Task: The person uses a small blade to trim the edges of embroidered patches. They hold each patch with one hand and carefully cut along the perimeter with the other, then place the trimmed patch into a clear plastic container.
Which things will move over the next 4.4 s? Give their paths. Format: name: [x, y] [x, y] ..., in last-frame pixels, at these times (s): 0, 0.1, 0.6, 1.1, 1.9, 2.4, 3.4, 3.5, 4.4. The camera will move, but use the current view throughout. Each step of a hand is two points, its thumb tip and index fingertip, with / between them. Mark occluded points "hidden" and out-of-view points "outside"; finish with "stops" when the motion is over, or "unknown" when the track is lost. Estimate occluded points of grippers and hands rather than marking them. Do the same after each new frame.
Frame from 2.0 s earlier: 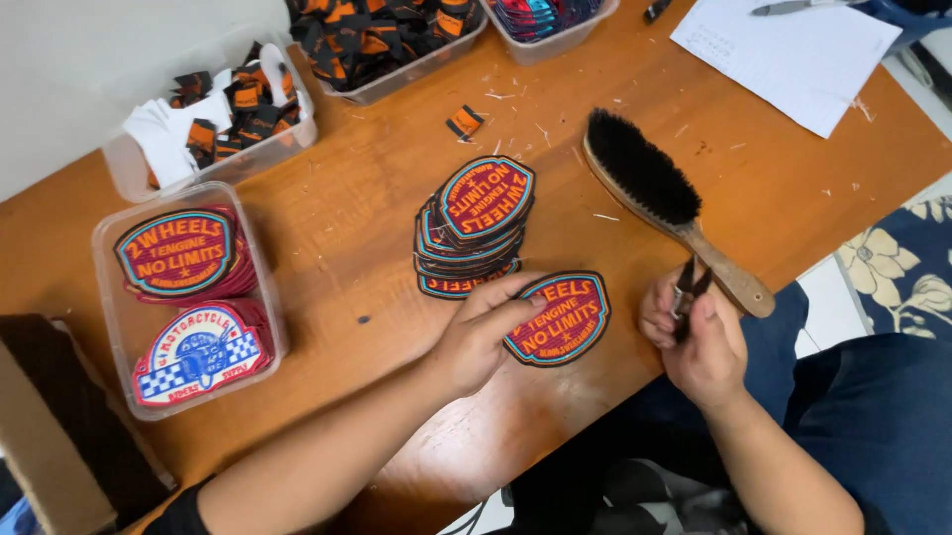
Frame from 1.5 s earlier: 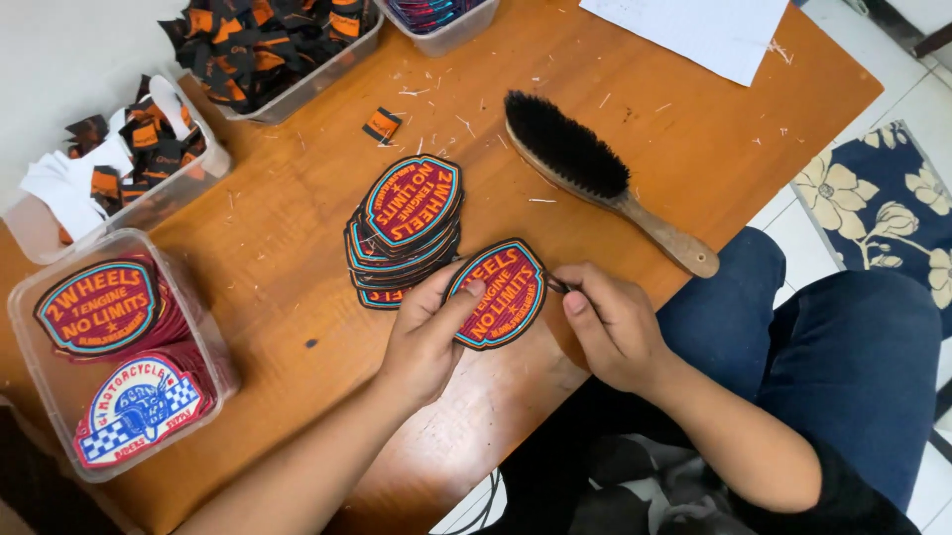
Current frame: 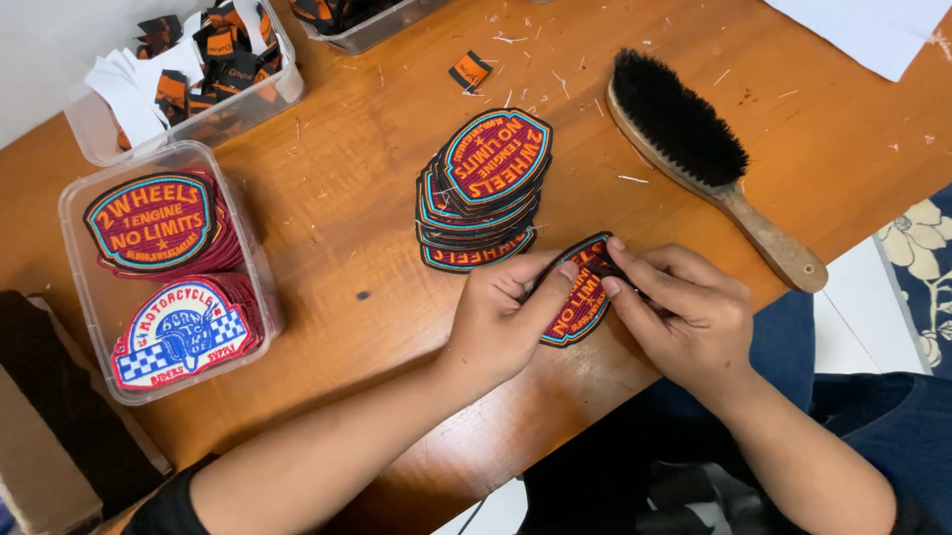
red embroidered "2 Wheels" patch: [574, 290] [573, 289] [577, 290] [581, 297] [587, 312] [589, 307] [586, 301] [587, 302] [592, 286]
small black thread snips: [625, 276] [621, 276] [639, 281] [622, 295] [623, 300] [621, 302] [629, 301] [630, 302] [629, 291]
left hand: [576, 270]/[597, 258] [577, 269]/[599, 262] [575, 268]/[592, 282] [577, 276]/[597, 281] [586, 294]/[603, 312] [595, 284]/[604, 307] [589, 280]/[597, 302] [591, 283]/[599, 305] [596, 302]/[618, 280]
right hand: [609, 272]/[605, 247] [609, 273]/[607, 246] [616, 280]/[627, 242] [614, 288]/[603, 284] [619, 301]/[611, 293] [620, 299]/[612, 289] [612, 292]/[602, 287] [614, 292]/[604, 288] [613, 284]/[608, 277]

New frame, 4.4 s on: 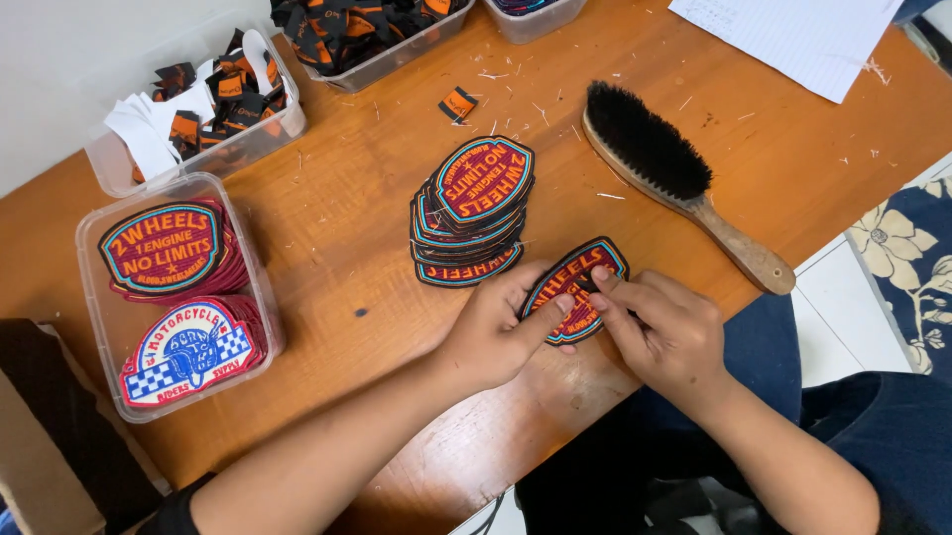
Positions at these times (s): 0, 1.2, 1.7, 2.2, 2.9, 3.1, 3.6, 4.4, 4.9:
red embroidered "2 Wheels" patch: [574, 291] [578, 301] [579, 304] [574, 307] [574, 302] [575, 304] [573, 302] [589, 306] [586, 277]
small black thread snips: [610, 297] [613, 302] [610, 304] [608, 308] [613, 306] [612, 307] [612, 307] [646, 291] [657, 287]
left hand: [578, 306]/[597, 284] [562, 287]/[562, 332] [563, 284]/[553, 332] [564, 287]/[560, 335] [562, 285]/[566, 326] [564, 283]/[565, 326] [564, 282]/[571, 322] [581, 291]/[579, 329] [585, 295]/[584, 277]
right hand: [595, 291]/[590, 285] [601, 295]/[599, 285] [602, 299]/[596, 289] [600, 309]/[587, 297] [595, 299]/[587, 292] [595, 300]/[586, 294] [593, 299]/[583, 296] [595, 297]/[604, 276] [626, 287]/[651, 255]

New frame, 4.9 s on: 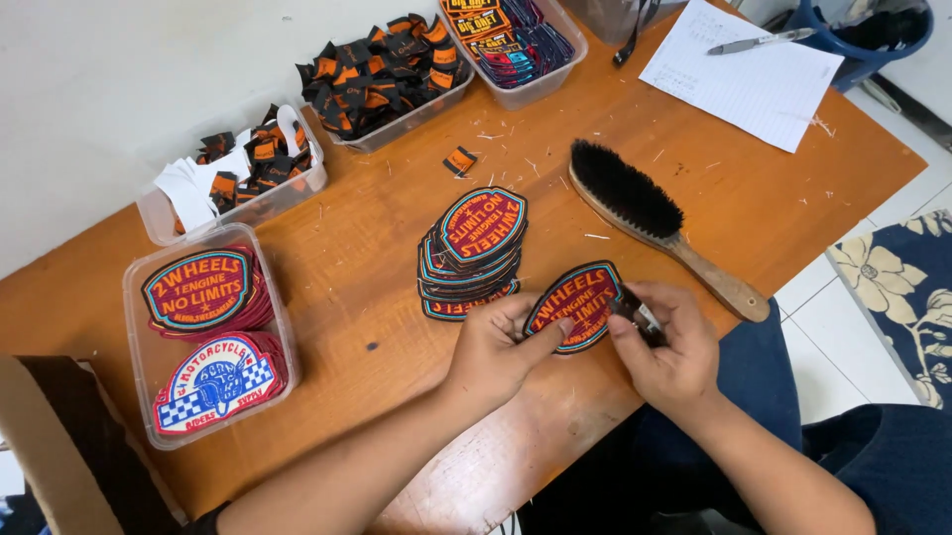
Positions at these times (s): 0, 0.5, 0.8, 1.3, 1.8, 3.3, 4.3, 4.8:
small black thread snips: [638, 315] [615, 321] [613, 321] [613, 323] [610, 321] [606, 330] [604, 328] [601, 335]
left hand: [573, 323]/[571, 307] [576, 317]/[584, 295] [574, 317]/[578, 312] [572, 309]/[570, 321] [569, 313]/[573, 319] [562, 324]/[575, 320] [568, 322]/[572, 299] [574, 321]/[573, 327]
right hand: [611, 316]/[631, 287] [592, 319]/[600, 305] [591, 316]/[598, 305] [591, 317]/[601, 307] [587, 317]/[595, 303] [586, 328]/[586, 313] [584, 328]/[587, 310] [588, 335]/[593, 314]

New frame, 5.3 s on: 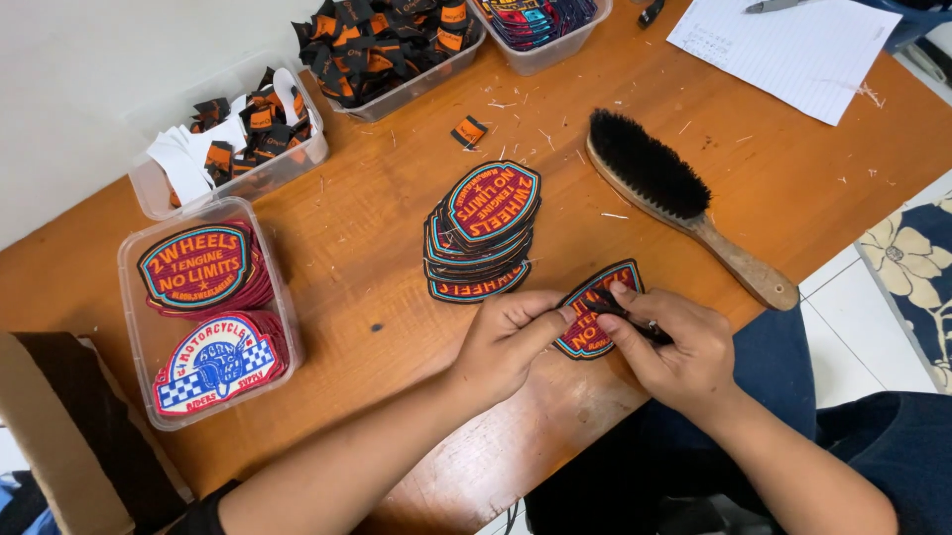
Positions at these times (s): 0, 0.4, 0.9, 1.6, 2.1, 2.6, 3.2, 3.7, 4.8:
red embroidered "2 Wheels" patch: [598, 309] [600, 308] [602, 308] [607, 306] [603, 302] [604, 302] [599, 302] [610, 295] [614, 294]
small black thread snips: [629, 317] [628, 320] [628, 319] [622, 319] [629, 324] [627, 325] [664, 299] [679, 289] [633, 320]
left hand: [575, 313]/[595, 317] [586, 310]/[610, 310] [584, 311]/[609, 310] [588, 313]/[614, 312] [592, 318]/[608, 312] [583, 312]/[600, 312] [560, 296]/[588, 287] [580, 308]/[584, 298] [590, 329]/[587, 309]
right hand: [603, 312]/[609, 292] [600, 313]/[607, 294] [603, 313]/[609, 297] [606, 316]/[605, 304] [603, 322]/[607, 305] [603, 314]/[601, 310] [614, 309]/[637, 287] [640, 276]/[646, 283] [609, 313]/[610, 290]

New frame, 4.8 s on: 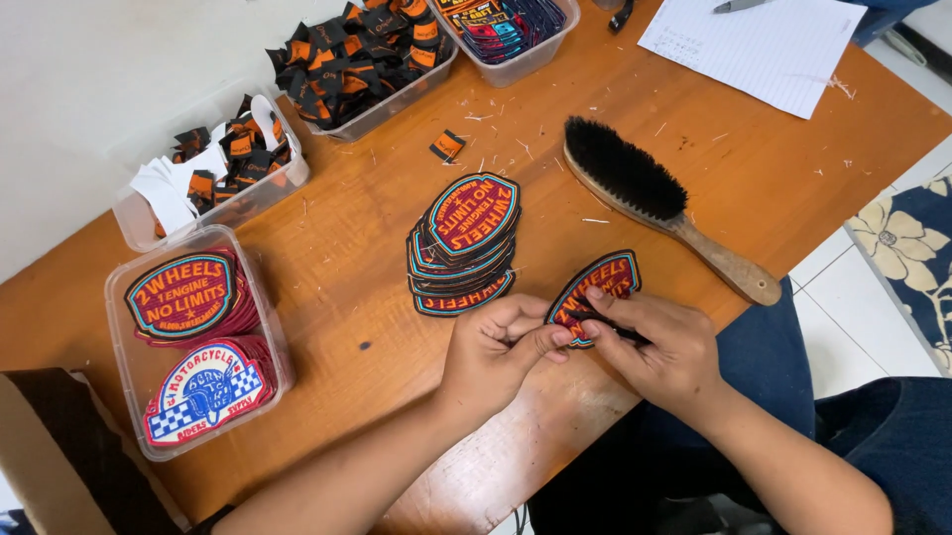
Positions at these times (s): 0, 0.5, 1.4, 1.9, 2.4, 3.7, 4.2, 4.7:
red embroidered "2 Wheels" patch: [593, 299] [594, 300] [585, 302] [585, 304] [589, 304] [561, 335] [572, 315] [604, 328]
small black thread snips: [613, 324] [605, 327] [598, 332] [600, 334] [604, 326] [618, 321] [635, 301] [678, 266]
left hand: [572, 334]/[568, 315] [575, 337]/[573, 324] [557, 326]/[561, 322] [560, 326]/[563, 332] [565, 324]/[570, 323] [534, 287]/[532, 345] [574, 322]/[580, 304] [587, 352]/[594, 315]
right hand: [590, 318]/[589, 295] [591, 325]/[583, 306] [579, 330]/[569, 309] [582, 327]/[570, 317] [589, 322]/[578, 315] [586, 333]/[602, 329] [598, 308]/[610, 307] [591, 333]/[665, 258]

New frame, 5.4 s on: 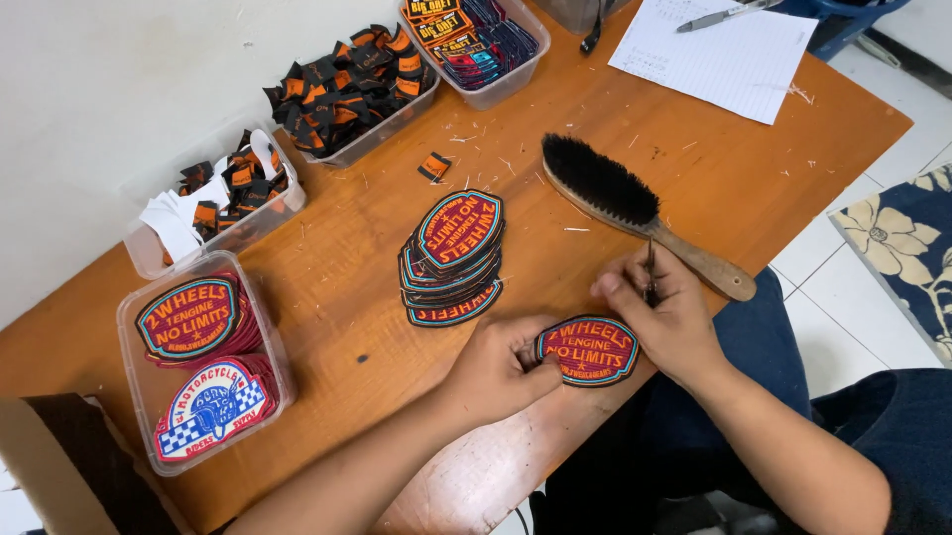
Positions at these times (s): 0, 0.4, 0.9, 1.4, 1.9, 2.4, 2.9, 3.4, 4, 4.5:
red embroidered "2 Wheels" patch: [586, 351] [574, 324] [559, 302] stops
small black thread snips: [652, 276] [677, 283] [584, 316] [585, 313] [581, 319] [585, 327] [580, 327] [576, 324] [576, 324] [633, 317]
left hand: [556, 361]/[571, 345] [546, 343]/[563, 322] [540, 315]/[549, 312] [548, 311]/[558, 308] [550, 316]/[557, 314] [546, 320]/[553, 311] [545, 320]/[549, 320] [545, 322]/[548, 321] [549, 320]/[553, 317] [545, 311]/[554, 311]
right hand: [599, 276]/[635, 294] [699, 267]/[674, 280] [565, 313]/[570, 302] [567, 312]/[573, 303] [571, 316]/[572, 321] [569, 323]/[573, 310] [568, 328]/[569, 319] [566, 327]/[568, 321] [566, 326]/[566, 321] [593, 302]/[591, 291]

